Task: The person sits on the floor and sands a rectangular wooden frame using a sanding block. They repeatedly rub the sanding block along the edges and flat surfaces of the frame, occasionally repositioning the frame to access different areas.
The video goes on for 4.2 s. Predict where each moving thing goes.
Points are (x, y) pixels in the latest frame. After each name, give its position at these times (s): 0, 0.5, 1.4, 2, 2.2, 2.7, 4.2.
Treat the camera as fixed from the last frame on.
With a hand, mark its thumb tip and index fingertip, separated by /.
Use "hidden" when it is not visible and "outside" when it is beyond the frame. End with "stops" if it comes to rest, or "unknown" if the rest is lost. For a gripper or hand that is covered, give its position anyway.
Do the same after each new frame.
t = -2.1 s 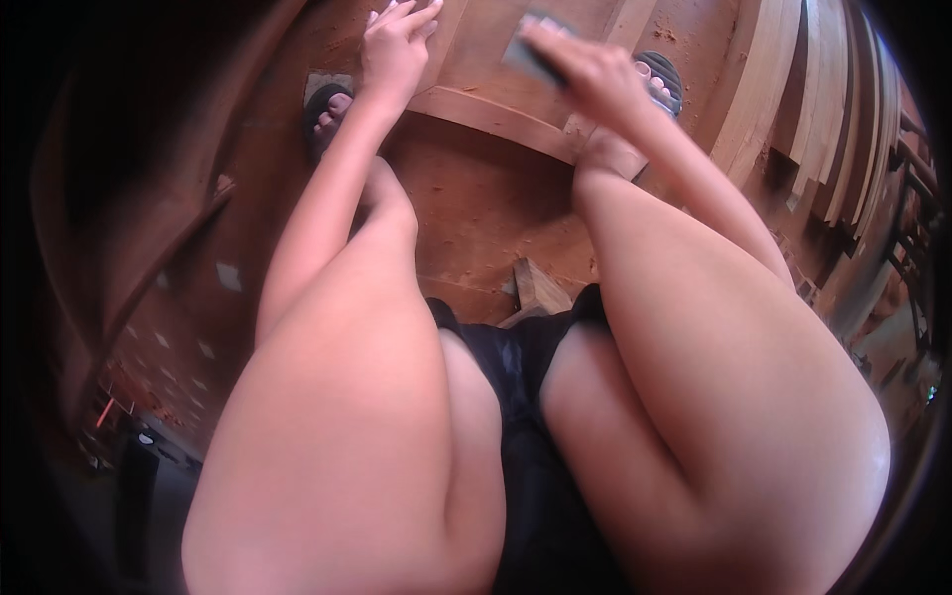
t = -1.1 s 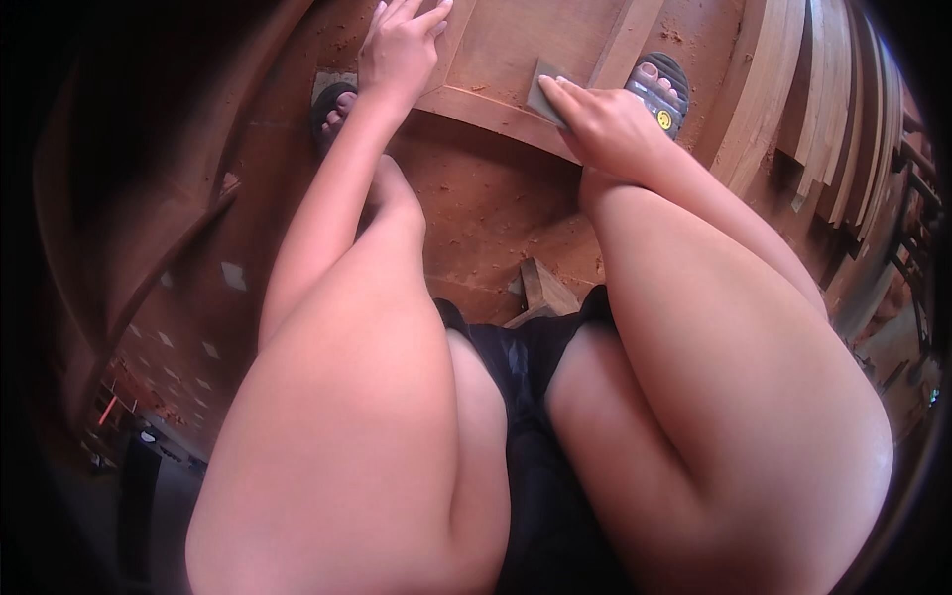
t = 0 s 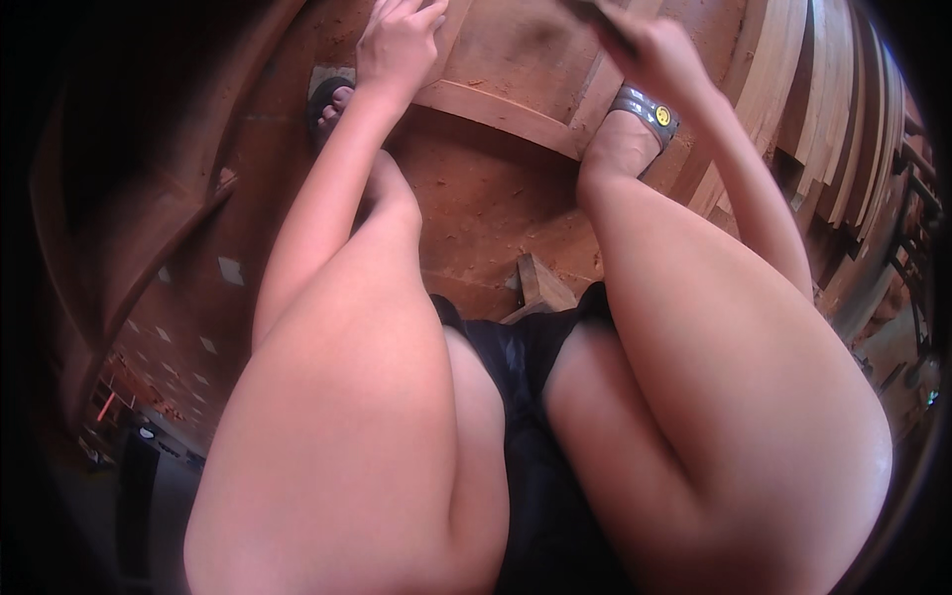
dark flat rectangular sanding block: (595, 18) (577, 84) (628, 28) (597, 38) (599, 37) (559, 28) (475, 25)
right hand: (600, 38)/(588, 11) (601, 127)/(582, 74) (633, 27)/(643, 45) (617, 25)/(632, 46) (606, 31)/(626, 47) (578, 16)/(596, 26) (481, 17)/(503, 12)

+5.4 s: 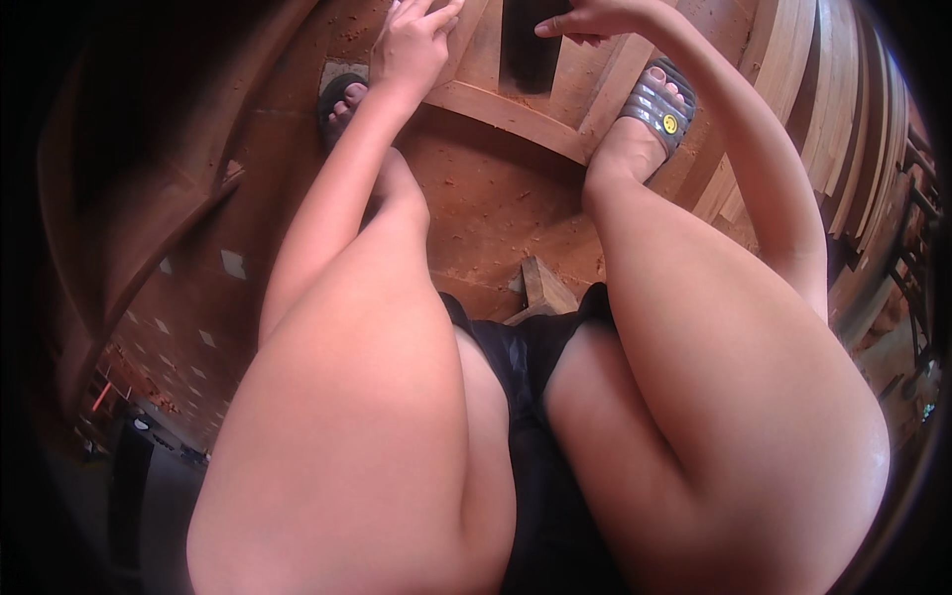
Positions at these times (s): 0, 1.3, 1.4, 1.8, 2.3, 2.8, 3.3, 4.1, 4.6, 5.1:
dark flat rectangular sanding block: (531, 42) (545, 49) (543, 54) (540, 66) (536, 64) (538, 63) (537, 64) (526, 65) (576, 57) (827, 44)
right hand: (540, 33)/(563, 35) (554, 42)/(580, 34) (550, 47)/(577, 35) (546, 55)/(574, 45) (543, 55)/(574, 47) (548, 56)/(583, 46) (542, 56)/(576, 42) (540, 53)/(575, 41) (606, 8)/(630, 26) (809, 12)/(811, 4)

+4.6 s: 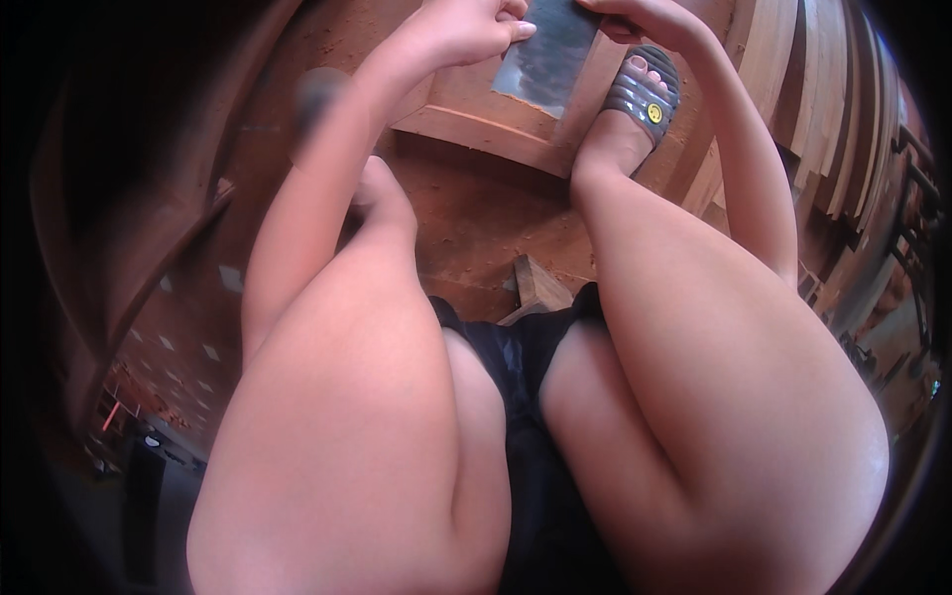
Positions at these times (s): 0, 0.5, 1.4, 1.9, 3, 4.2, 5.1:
dark flat rectangular sanding block: (547, 52) (806, 15) hidden hidden hidden (681, 15) hidden
left hand: (523, 35)/(520, 30) outside (439, 18)/outside outside (503, 8)/outside (439, 40)/(404, 12) outside
right hand: outside/(599, 15) outside outside outside outside (711, 15)/(712, 4) outside

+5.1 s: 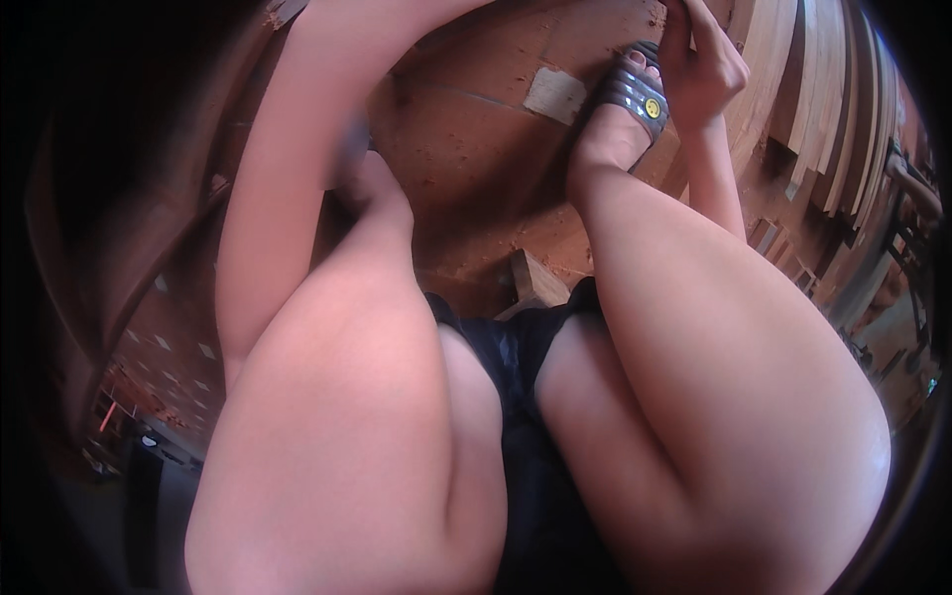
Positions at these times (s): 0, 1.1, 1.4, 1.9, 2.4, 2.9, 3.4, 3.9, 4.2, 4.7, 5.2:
dark flat rectangular sanding block: hidden (597, 22) (514, 59) (554, 11) (632, 8) (503, 79) (602, 13) (489, 64) (530, 79) (477, 96) (535, 33)
right hand: outside (614, 10)/outside (527, 74)/(501, 25) (566, 19)/outside outside (523, 83)/(485, 49) (610, 26)/outside (504, 77)/(471, 47) (540, 79)/(505, 51) (498, 97)/(456, 77) (556, 42)/(522, 6)

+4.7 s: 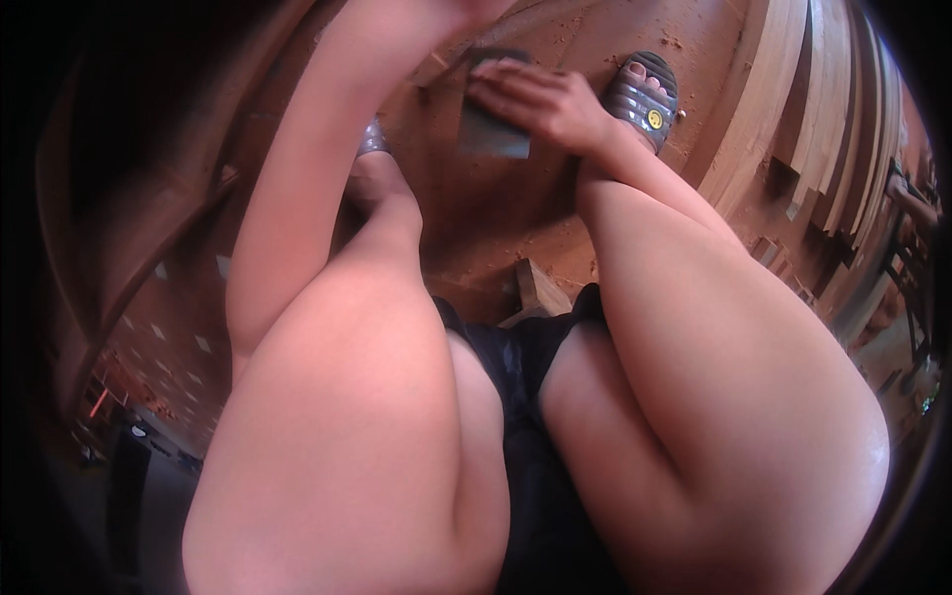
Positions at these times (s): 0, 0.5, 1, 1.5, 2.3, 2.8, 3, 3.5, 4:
dark flat rectangular sanding block: (495, 104) (555, 46) (676, 10) (507, 87) (678, 34) (661, 26) (646, 37) (647, 44) (584, 50)
right hand: (515, 106)/(477, 84) (574, 57)/(544, 19) (635, 3)/outside (502, 99)/(489, 73) (699, 25)/(692, 16) (643, 15)/(641, 31) (625, 34)/(630, 35) (630, 33)/(628, 15) (614, 66)/(603, 19)

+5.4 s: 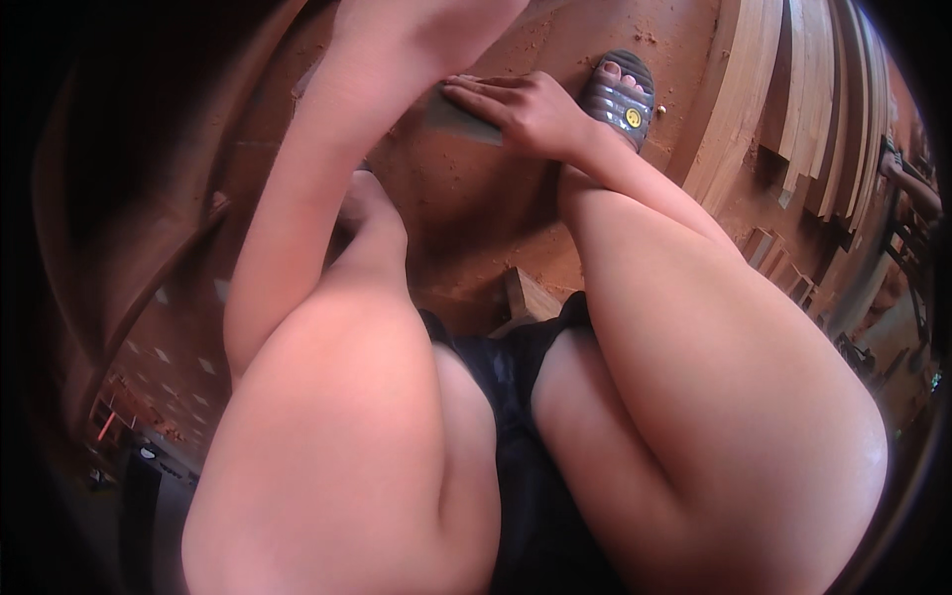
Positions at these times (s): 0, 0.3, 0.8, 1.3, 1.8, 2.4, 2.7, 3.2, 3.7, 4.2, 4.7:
dark flat rectangular sanding block: (467, 110) (625, 16) (470, 99) (468, 135) (498, 128) (487, 129) (464, 136) (459, 140) (480, 112) (568, 19) (636, 15)
right hand: (490, 118)/(453, 82) (613, 28)/outside (503, 100)/(454, 76) (491, 129)/(438, 107) (531, 126)/(475, 119) (516, 118)/(461, 107) (493, 122)/(441, 114) (494, 132)/(439, 118) (509, 99)/(468, 83) (556, 24)/(555, 11) (620, 8)/outside

